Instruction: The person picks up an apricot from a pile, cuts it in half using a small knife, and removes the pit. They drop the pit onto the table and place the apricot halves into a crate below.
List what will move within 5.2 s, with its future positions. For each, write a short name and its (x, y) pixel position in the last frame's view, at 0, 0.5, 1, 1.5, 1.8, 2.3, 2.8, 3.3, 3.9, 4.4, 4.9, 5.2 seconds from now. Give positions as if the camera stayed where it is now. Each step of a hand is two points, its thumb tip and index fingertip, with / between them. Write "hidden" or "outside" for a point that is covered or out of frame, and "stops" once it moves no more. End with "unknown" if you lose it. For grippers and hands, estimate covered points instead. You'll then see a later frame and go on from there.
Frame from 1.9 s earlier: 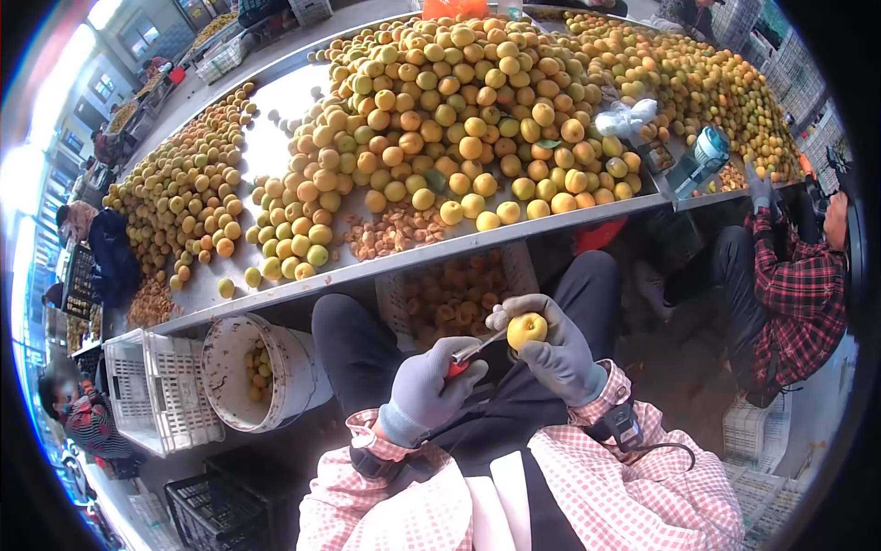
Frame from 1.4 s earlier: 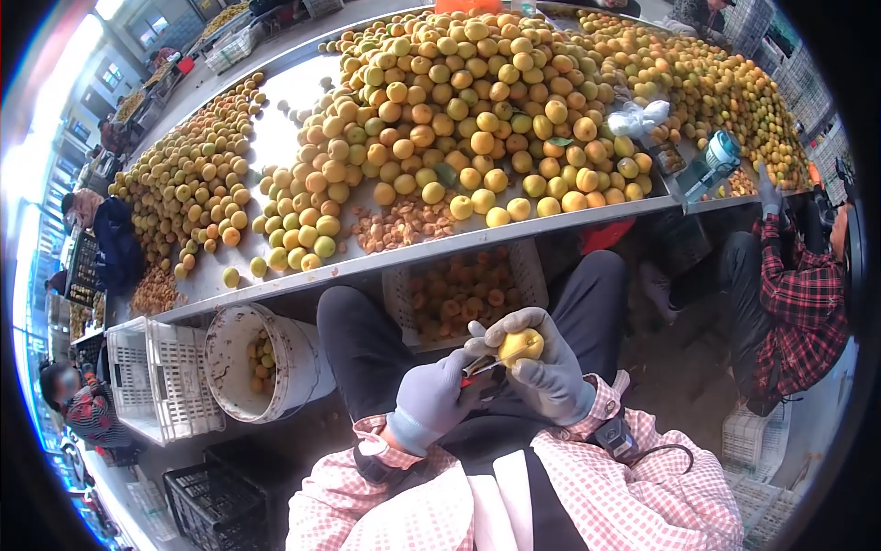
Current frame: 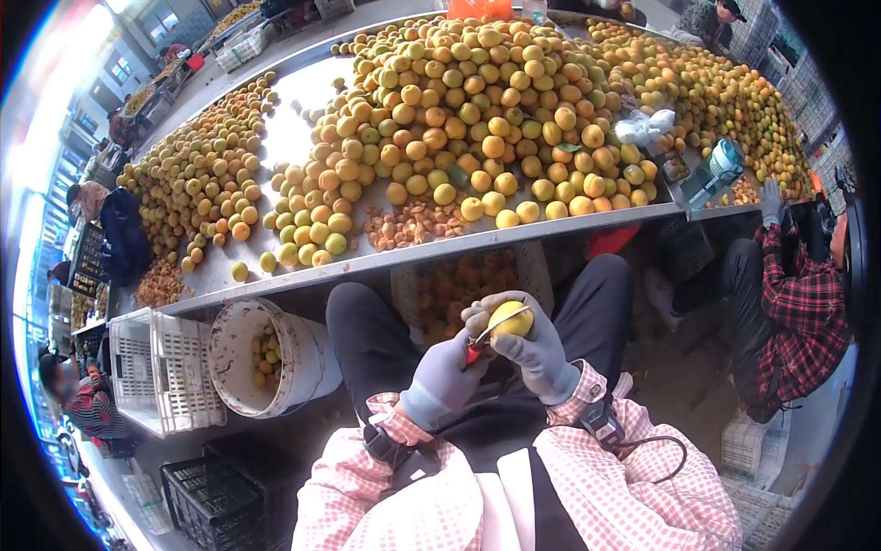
red-handled curved knife: (478, 343) (477, 337) (481, 350) (484, 342) (493, 328) (480, 330) (479, 312) (497, 338) (485, 316) (476, 294) (454, 280) (455, 283)
yellow apricot: (511, 321) (516, 322) (530, 323) (523, 324) (530, 298) (516, 296) (517, 312) (514, 338) (520, 330) (510, 311) (476, 305) (483, 318)
left hand: (492, 358)/(489, 341) (495, 349)/(495, 334) (488, 358)/(492, 321) (486, 348)/(483, 322) (514, 339)/(506, 320) (485, 346)/(482, 328) (508, 332)/(498, 305) (524, 360)/(514, 296) (516, 306)/(525, 278) (506, 289)/(499, 270) (469, 273)/(488, 271) (467, 280)/(478, 276)
right hand: (501, 337)/(494, 297) (522, 343)/(515, 289) (510, 352)/(518, 303) (496, 346)/(509, 301) (521, 319)/(512, 277) (532, 299)/(507, 271) (535, 289)/(508, 297) (522, 301)/(502, 311) (534, 298)/(523, 300) (523, 266)/(495, 280) (493, 298)/(489, 266) (481, 331)/(484, 289)

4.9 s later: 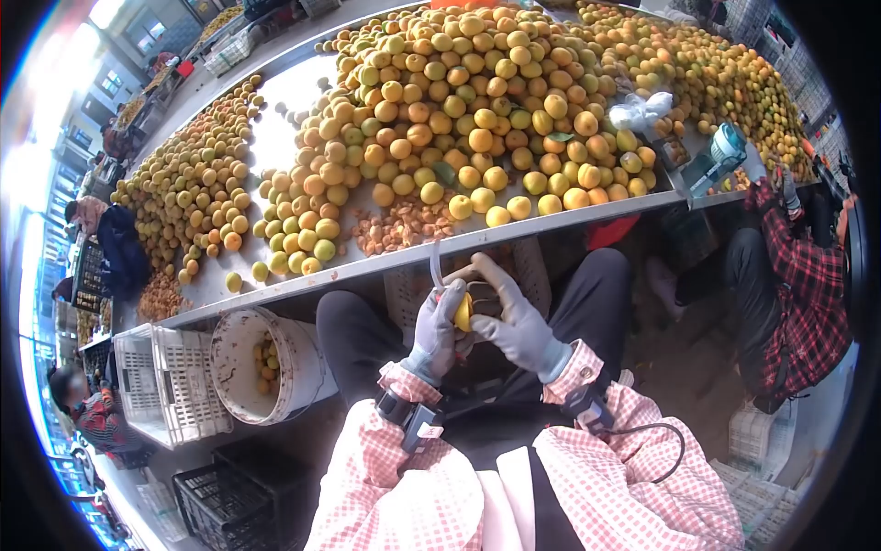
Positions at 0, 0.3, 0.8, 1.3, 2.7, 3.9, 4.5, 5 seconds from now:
red-handled curved knife: (439, 288) (442, 289) (437, 301) (410, 311) (392, 342) (394, 320) (345, 327) (377, 312)
yellow apricot: (463, 313) (471, 326) (502, 351) (483, 375) (481, 376) (480, 366) (483, 312) hidden
left hand: (453, 281)/(475, 276) (453, 287)/(466, 280) (453, 294)/(475, 293) (418, 303)/(466, 300) (415, 321)/(442, 317) (419, 297)/(444, 295) (350, 307)/(377, 303) (389, 299)/(410, 303)
right hand: (480, 306)/(475, 272) (467, 341)/(468, 298) (494, 345)/(484, 340) (481, 379)/(468, 359) (467, 388)/(467, 356) (466, 374)/(468, 349) (487, 281)/(480, 289) (499, 279)/(502, 274)

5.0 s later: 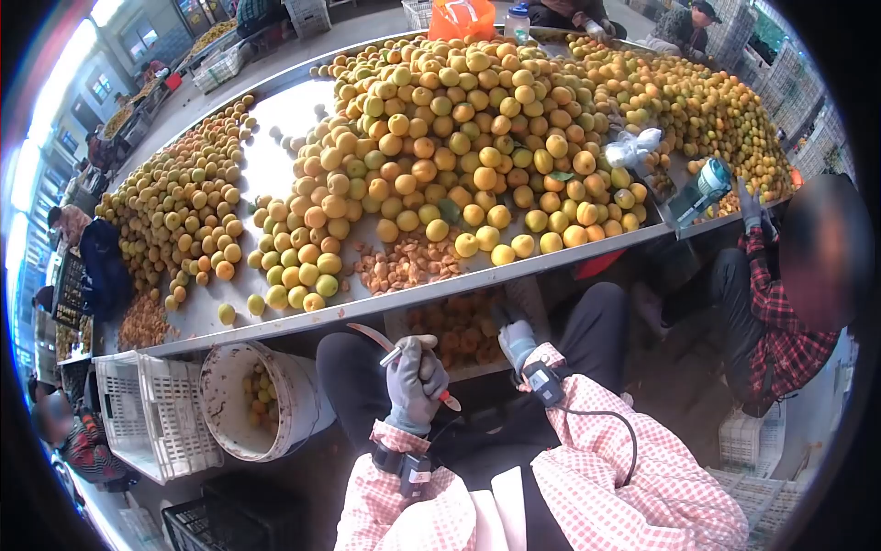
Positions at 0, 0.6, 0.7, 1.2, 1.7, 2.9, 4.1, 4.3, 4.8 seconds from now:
red-handled curved knife: (398, 353) (399, 343) (403, 343) (418, 338) (482, 378) (493, 389) (500, 409) stops
yellow-orange apricot: (485, 178) (485, 178) (484, 176) (493, 265) (506, 357) (518, 386) (526, 394) (529, 396) (529, 410)
left hand: (411, 340)/(431, 343) (416, 335)/(433, 340) (423, 334)/(437, 340) (441, 330)/(443, 329) (505, 396)/(493, 369) (498, 397)/(489, 380) (518, 421)/(507, 363) (516, 421)/(501, 364) (505, 415)/(506, 380)
right hand: (499, 313)/(501, 308) (452, 214)/(459, 188) (468, 189)/(479, 167) (507, 259)/(474, 247) (499, 366)/(493, 338) (514, 400)/(503, 365) (510, 402)/(510, 393) (512, 406)/(512, 397) (514, 445)/(516, 399)

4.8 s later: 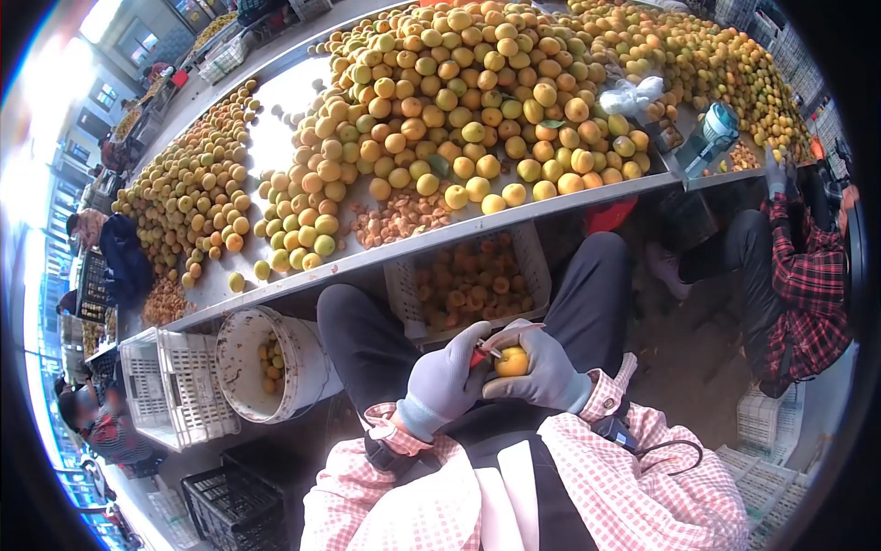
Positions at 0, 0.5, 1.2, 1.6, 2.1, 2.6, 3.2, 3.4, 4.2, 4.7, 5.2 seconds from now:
red-handled curved knife: (480, 354) (484, 355) (484, 330) (479, 332) (457, 326) (469, 363) (467, 369) (469, 372) (476, 342) (469, 335) (467, 329)
yellow-orange apricot: (511, 362) (506, 364) (497, 342) (500, 338) (528, 310) (517, 344) (512, 347) (512, 350) (509, 316) (507, 298) (501, 298)
left hand: (484, 367)/(483, 327) (483, 374)/(480, 333) (491, 358)/(474, 316) (499, 361)/(488, 296) (474, 338)/(471, 329) (487, 371)/(473, 348) (478, 374)/(470, 347) (474, 377)/(471, 353) (488, 346)/(474, 333) (484, 337)/(468, 335) (474, 338)/(463, 329)
right hand: (488, 397)/(492, 348) (479, 400)/(487, 355) (467, 358)/(484, 332) (483, 354)/(488, 326) (530, 332)/(515, 278) (508, 373)/(499, 333) (496, 370)/(491, 336) (495, 375)/(492, 339) (496, 342)/(491, 290) (525, 302)/(492, 274) (496, 316)/(503, 274)

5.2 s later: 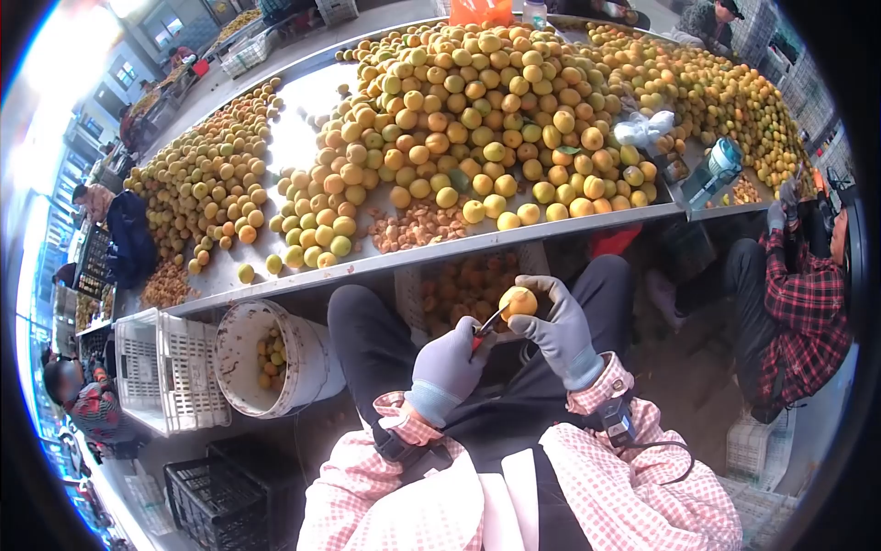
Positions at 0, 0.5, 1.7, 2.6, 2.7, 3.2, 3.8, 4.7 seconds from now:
red-handled curved knife: (480, 333) (483, 326) (490, 344) (453, 294) (453, 292) (434, 287) (409, 296) (380, 313)
yellow-orange apricot: (518, 304) (507, 301) (506, 354) (521, 315) (518, 312) (508, 337) (498, 376) (508, 309)
left hand: (487, 342)/(477, 334) (486, 333)/(469, 330) (515, 375)/(508, 313) (454, 293)/(490, 285) (462, 291)/(484, 283) (456, 282)/(464, 269) (421, 299)/(446, 287) (391, 310)/(414, 300)
right hand: (513, 320)/(520, 283) (517, 307)/(503, 292) (509, 320)/(491, 322) (533, 272)/(510, 299) (533, 276)/(507, 299) (507, 313)/(492, 324) (485, 358)/(473, 366) (502, 293)/(497, 295)

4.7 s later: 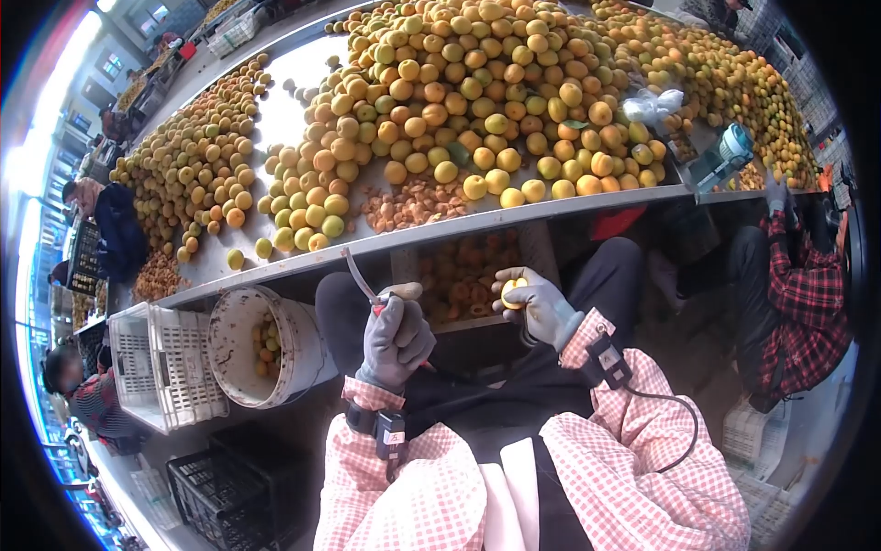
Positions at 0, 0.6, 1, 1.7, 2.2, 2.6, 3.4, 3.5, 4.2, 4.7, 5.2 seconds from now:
red-handled curved knife: (377, 304) (356, 270) (359, 260) (403, 272) (430, 271) (417, 264) (473, 305) (473, 306) (479, 326) (488, 313) (441, 293)
yellow apricot: (446, 172) (446, 172) (446, 172) (446, 172) (438, 176) (493, 233) (515, 291) (517, 286) (516, 317) (516, 301) (541, 280)
left hand: (390, 300)/(415, 289) (365, 270)/(387, 266) (369, 262)/(393, 262) (421, 272)/(439, 273) (449, 273)/(462, 275) (439, 263)/(446, 260) (495, 322)/(481, 304) (496, 321)/(484, 304) (498, 341)/(492, 318) (506, 334)/(494, 303) (472, 303)/(463, 280)
right hand: (507, 276)/(501, 278) (476, 262)/(478, 250) (425, 335)/(422, 342) (485, 201)/(476, 172) (447, 188)/(438, 168) (504, 206)/(479, 214) (528, 272)/(506, 278) (534, 272)/(510, 271) (513, 329)/(507, 299) (510, 316)/(502, 281) (541, 284)/(532, 255)

